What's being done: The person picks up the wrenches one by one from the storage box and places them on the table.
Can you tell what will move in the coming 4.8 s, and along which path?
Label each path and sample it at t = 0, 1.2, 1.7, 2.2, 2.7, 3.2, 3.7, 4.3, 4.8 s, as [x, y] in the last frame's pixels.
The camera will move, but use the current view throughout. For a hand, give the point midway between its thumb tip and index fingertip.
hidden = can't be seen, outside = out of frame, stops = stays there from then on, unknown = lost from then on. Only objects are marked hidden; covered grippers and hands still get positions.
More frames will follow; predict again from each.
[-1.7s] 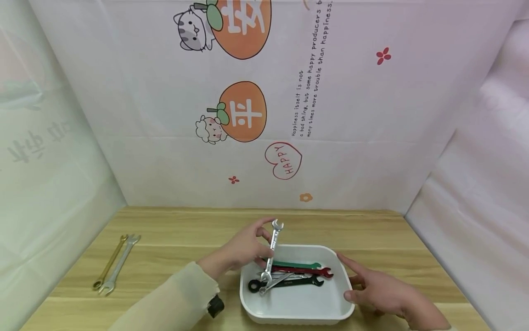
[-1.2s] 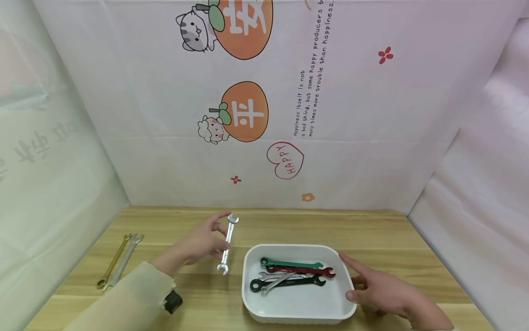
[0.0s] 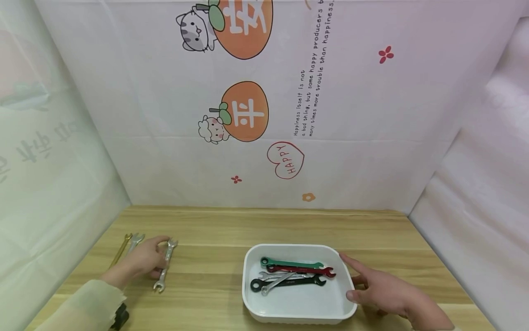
large silver open-end wrench: [165, 266] [148, 268] [144, 267] [139, 266] [134, 265] stops
left hand: [172, 252] [155, 262] unknown

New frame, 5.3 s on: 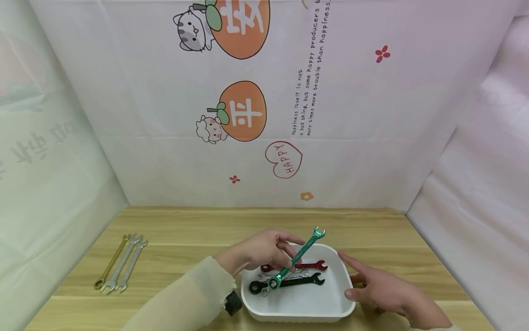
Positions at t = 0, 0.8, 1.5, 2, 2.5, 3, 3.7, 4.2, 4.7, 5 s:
green ratchet wrench: [298, 257] [256, 248] [193, 263] [183, 268] [183, 268] [157, 272] [136, 271] [146, 263] stops
left hand: [304, 255] [263, 239] [199, 253] [189, 261] [193, 260] [170, 262] [154, 259] [193, 235] [284, 249] [301, 255]

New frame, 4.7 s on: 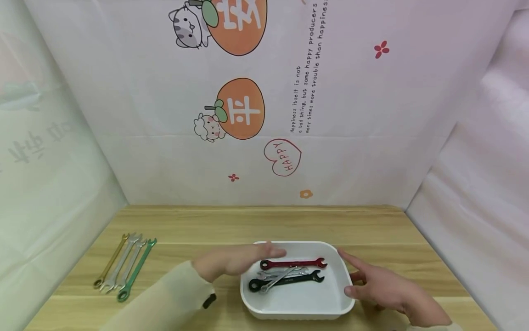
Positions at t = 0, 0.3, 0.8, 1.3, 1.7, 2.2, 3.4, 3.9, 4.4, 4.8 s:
red ratchet wrench: [293, 264] [293, 264] [293, 264] [288, 269] [288, 269] [288, 266] [253, 235] [202, 249] [186, 269] [184, 271]
left hand: [283, 247] [300, 253] [294, 271] [287, 267] [287, 270] [288, 269] [259, 233] [207, 247] [191, 267] [188, 268]

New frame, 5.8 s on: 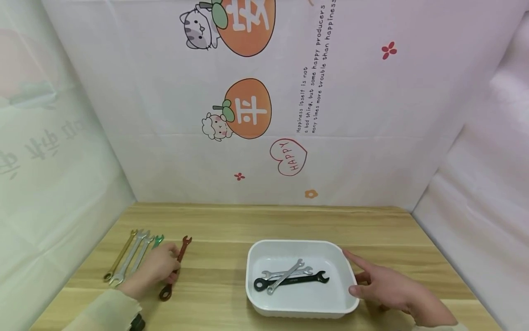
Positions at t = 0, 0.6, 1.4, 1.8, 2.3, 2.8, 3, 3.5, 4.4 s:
red ratchet wrench: [177, 267] [157, 263] stops
left hand: [183, 261] [163, 258] unknown

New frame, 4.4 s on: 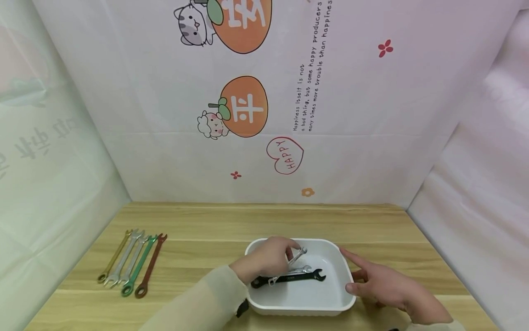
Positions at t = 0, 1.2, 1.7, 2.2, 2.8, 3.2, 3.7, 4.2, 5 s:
small silver combination wrench: [288, 266] [218, 244] [182, 265] [179, 265] [171, 266] [160, 262] stops
left hand: [296, 259] [225, 236] [189, 253] [184, 258] [178, 258] [161, 259] [160, 259] [215, 232] [295, 277]

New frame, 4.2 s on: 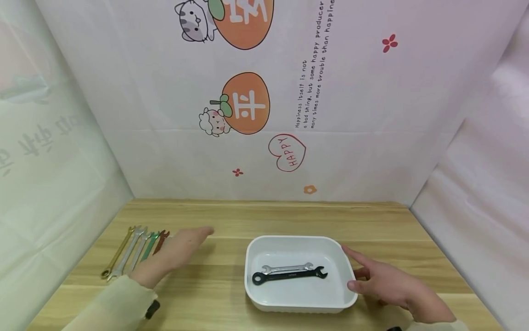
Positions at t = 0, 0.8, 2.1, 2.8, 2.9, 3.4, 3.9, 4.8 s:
small silver open-end wrench: [288, 268] [288, 268] [288, 261] [285, 257] [285, 257] [289, 251] [277, 243] [208, 249]
left hand: [217, 230] [297, 275] [294, 266] [292, 263] [292, 263] [296, 249] [286, 239] [214, 240]

